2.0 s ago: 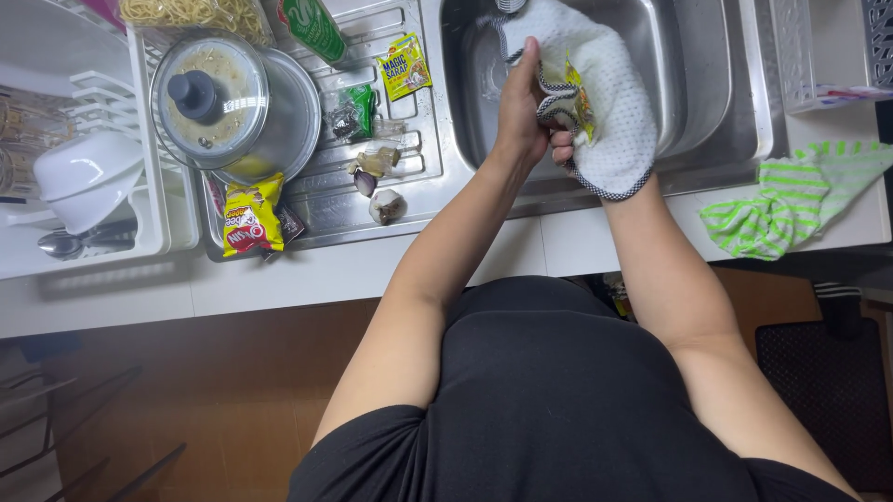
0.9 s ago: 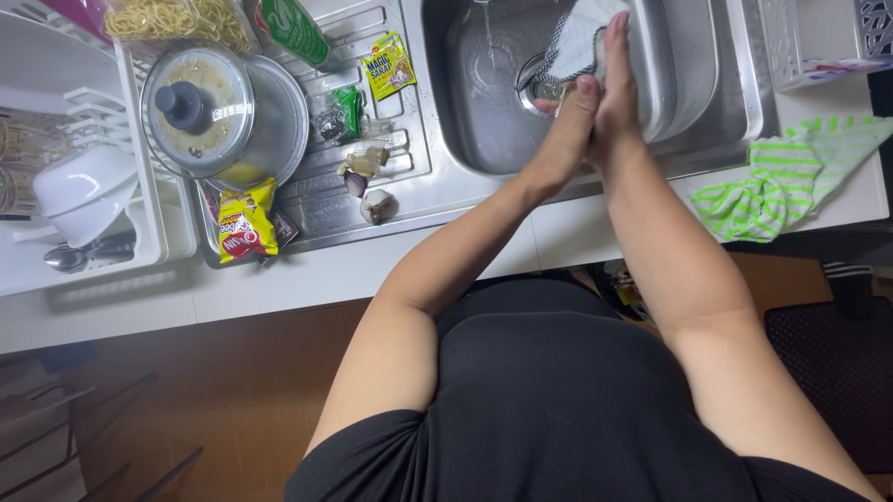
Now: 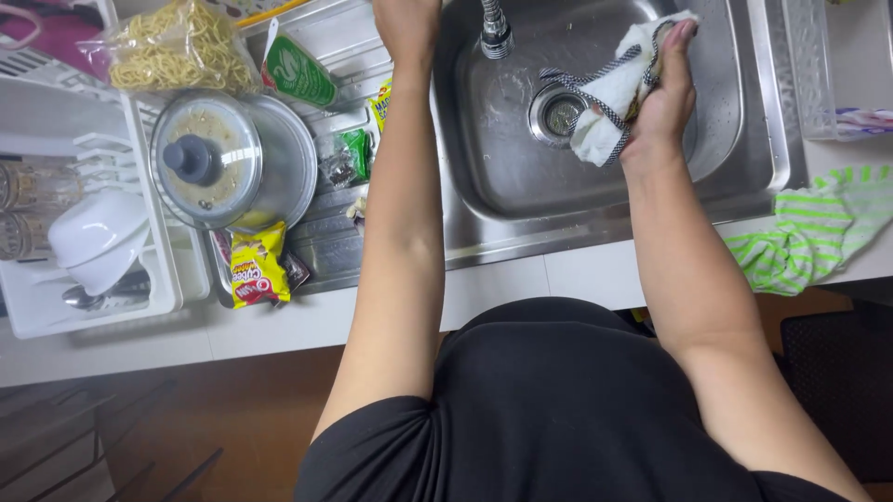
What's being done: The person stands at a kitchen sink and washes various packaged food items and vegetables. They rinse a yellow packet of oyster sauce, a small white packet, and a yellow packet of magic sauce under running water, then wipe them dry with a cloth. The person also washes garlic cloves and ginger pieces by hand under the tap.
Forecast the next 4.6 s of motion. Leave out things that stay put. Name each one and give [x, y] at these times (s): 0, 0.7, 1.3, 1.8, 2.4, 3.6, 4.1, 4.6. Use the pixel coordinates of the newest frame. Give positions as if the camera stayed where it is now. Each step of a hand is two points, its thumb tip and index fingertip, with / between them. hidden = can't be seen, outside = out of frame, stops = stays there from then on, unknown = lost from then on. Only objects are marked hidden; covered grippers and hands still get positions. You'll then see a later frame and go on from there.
white cloth with checkered trim: [614, 95] [584, 79] [661, 64] [723, 87] [696, 171] [739, 167] [756, 159] [645, 105]
yellow Magic Sarap packet: [621, 85] [617, 86] [632, 95] [671, 97] [730, 131] [872, 57] [881, 39] [881, 39]
right hand: [689, 31]/[646, 23] [667, 35]/[607, 21] [664, 76]/[686, 34] [740, 72]/[760, 54] [790, 126]/[744, 109] [795, 140]/[767, 116] [805, 128]/[777, 105] [701, 70]/[667, 39]

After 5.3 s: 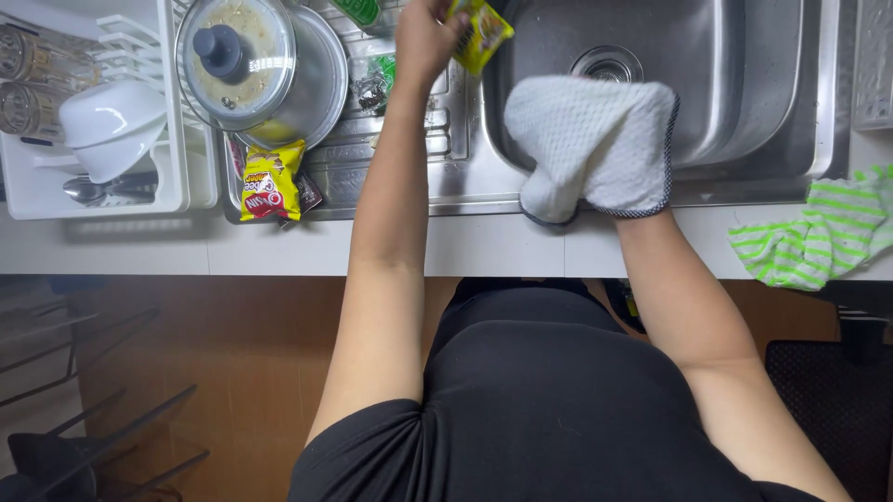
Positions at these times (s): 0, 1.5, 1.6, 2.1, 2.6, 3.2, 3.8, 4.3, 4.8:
white cloth with checkered trim: [593, 139] [623, 129] [627, 123] [639, 118] [760, 152] [758, 166] [743, 194] [734, 194] [706, 105]
yellow Magic Sarap packet: [479, 33] [601, 96] [605, 104] [600, 155] [732, 102] [838, 79] outside outside outside
left hand: [464, 22]/[454, 7] [604, 91]/[593, 94] [607, 89]/[599, 93] [607, 102]/[618, 99] [744, 65]/[744, 56] [869, 41]/[872, 23] outside outside [605, 100]/[601, 77]
right hand: [647, 70]/[613, 58] [611, 103]/[611, 88] [628, 89]/[623, 83] [643, 118]/[640, 86] [770, 130]/[795, 98] [782, 139]/[782, 129] [746, 163]/[765, 130] [754, 159]/[772, 127] [758, 85]/[720, 57]

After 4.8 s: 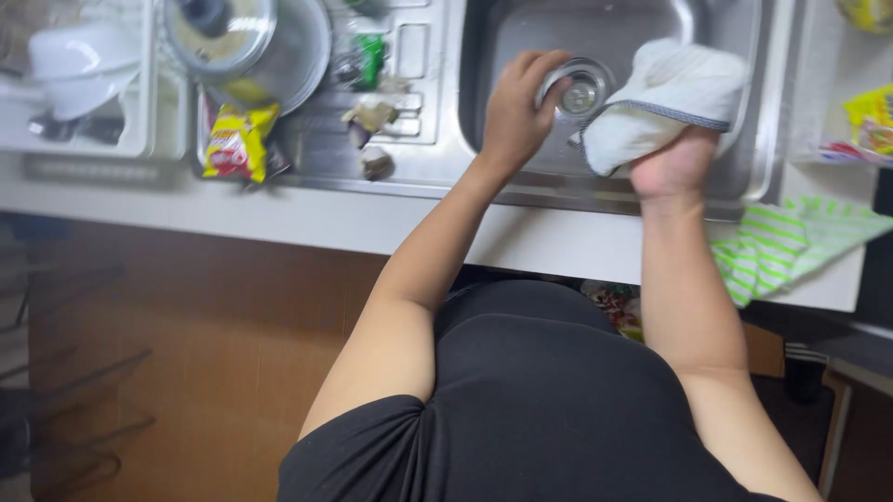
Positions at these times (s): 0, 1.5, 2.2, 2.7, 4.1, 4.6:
white cloth with checkered trim: [663, 100] [449, 156] [532, 64] [616, 57] [547, 123] [614, 128]
small green seasoning packet: [367, 60] [416, 19] [500, 63] [517, 58] [545, 66] [610, 97]
clear bag of black peppercorns: [346, 70] outside [465, 57] [475, 57] [494, 14] [580, 99]
left hand: [570, 80]/[568, 55] [376, 14]/outside [490, 86]/[480, 22] [511, 75]/[506, 47] [528, 33]/[533, 38] [598, 105]/[608, 73]
right hand: [709, 85]/[681, 56] [450, 143]/[432, 133] [536, 29]/[535, 28] [622, 50]/[648, 12] [542, 134]/[555, 96] [605, 129]/[618, 103]

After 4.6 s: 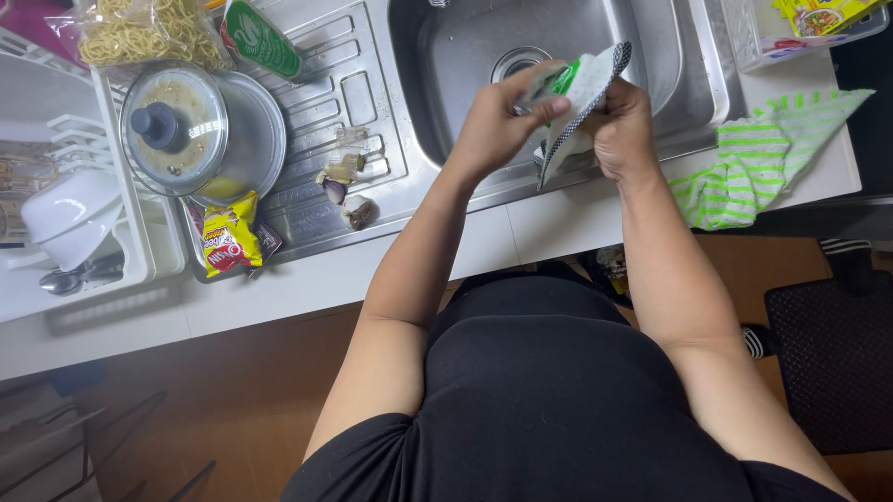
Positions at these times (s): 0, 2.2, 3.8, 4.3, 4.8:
white cloth with checkered trim: [579, 105] [680, 130] [692, 94] [692, 113] [724, 126]
small green seasoning packet: [564, 79] hidden [810, 10] stops
clear bag of black peppercorns: [537, 92] hidden [687, 5] [748, 6] [754, 4]
right hand: [571, 109]/[573, 81] [684, 106]/[683, 93] [757, 68]/[696, 49] [745, 93]/[708, 73] [781, 111]/[741, 86]

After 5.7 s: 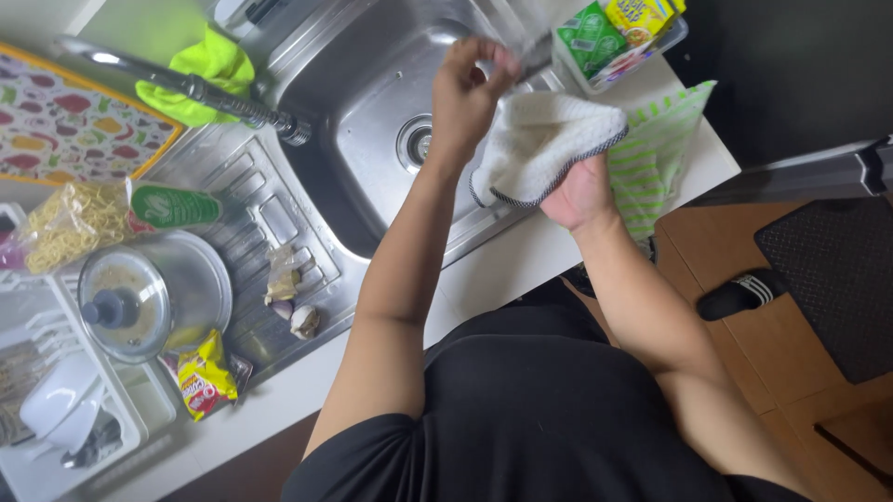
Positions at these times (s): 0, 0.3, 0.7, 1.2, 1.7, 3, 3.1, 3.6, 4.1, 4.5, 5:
white cloth with checkered trim: [547, 144] [480, 127] [458, 155] [455, 180] [445, 203] [584, 156] [572, 153] [383, 224] [365, 245] [371, 244] [374, 236]
clear bag of black peppercorns: [532, 60] [503, 92] [467, 133] [426, 180] [394, 169] hidden hidden hidden hidden hidden hidden
small clear plastic packet: [280, 259] [280, 259] [280, 259] [280, 259] [280, 259] [280, 259] [280, 259] [280, 259] [271, 281] [247, 286] [265, 275]
left hand: [511, 65]/[505, 61] [469, 175]/[477, 156] [477, 240]/[435, 187] [407, 159]/[371, 135] [380, 144]/[370, 134] [601, 1]/outside [575, 22]/outside [316, 263]/[303, 259] [290, 292]/[256, 292] [231, 301]/[235, 295] [247, 285]/[246, 278]
right hand: [595, 113]/[543, 98] [489, 112]/[475, 104] [471, 111]/[452, 127] [450, 131]/[398, 142] [429, 182]/[405, 163] [615, 111]/[567, 106] [599, 109]/[550, 106] [386, 182]/[342, 198] [372, 210]/[332, 216] [379, 210]/[334, 213] [386, 202]/[338, 204]

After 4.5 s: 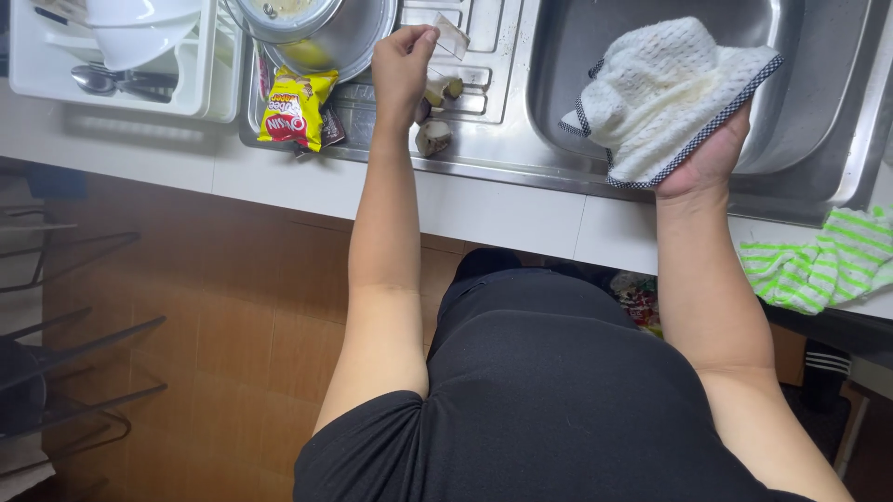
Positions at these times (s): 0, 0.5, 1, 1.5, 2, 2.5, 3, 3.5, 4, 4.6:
white cloth with checkered trim: [667, 100] [689, 94] [767, 141] outside outside [738, 104] [651, 101] [565, 167] [556, 198] [556, 198]
small clear plastic packet: [449, 36] [512, 36] [646, 74] outside outside [877, 228] stops
ginger pieces: [444, 89] [444, 89] [444, 89] [444, 89] [444, 89] [444, 89] [444, 89] [444, 89] [444, 89] [476, 107]
small purple shallot: [421, 109] [421, 109] [421, 109] [421, 109] [421, 109] [459, 113] [444, 113] [442, 103] [455, 97] [465, 100]
left hand: [433, 35]/[433, 33] [501, 29]/[509, 20] [650, 59]/[661, 42] outside [846, 192]/[869, 178] [495, 121]/[486, 100] [484, 127]/[447, 85] [443, 99]/[428, 80] [471, 112]/[451, 95] [472, 118]/[454, 107]
right hand: [755, 71]/[686, 34] [789, 67]/[716, 26] [889, 126]/[826, 77] outside outside [817, 84]/[780, 44] [666, 105]/[660, 55] [561, 184]/[554, 163] [508, 180]/[498, 130] [476, 125]/[465, 104]

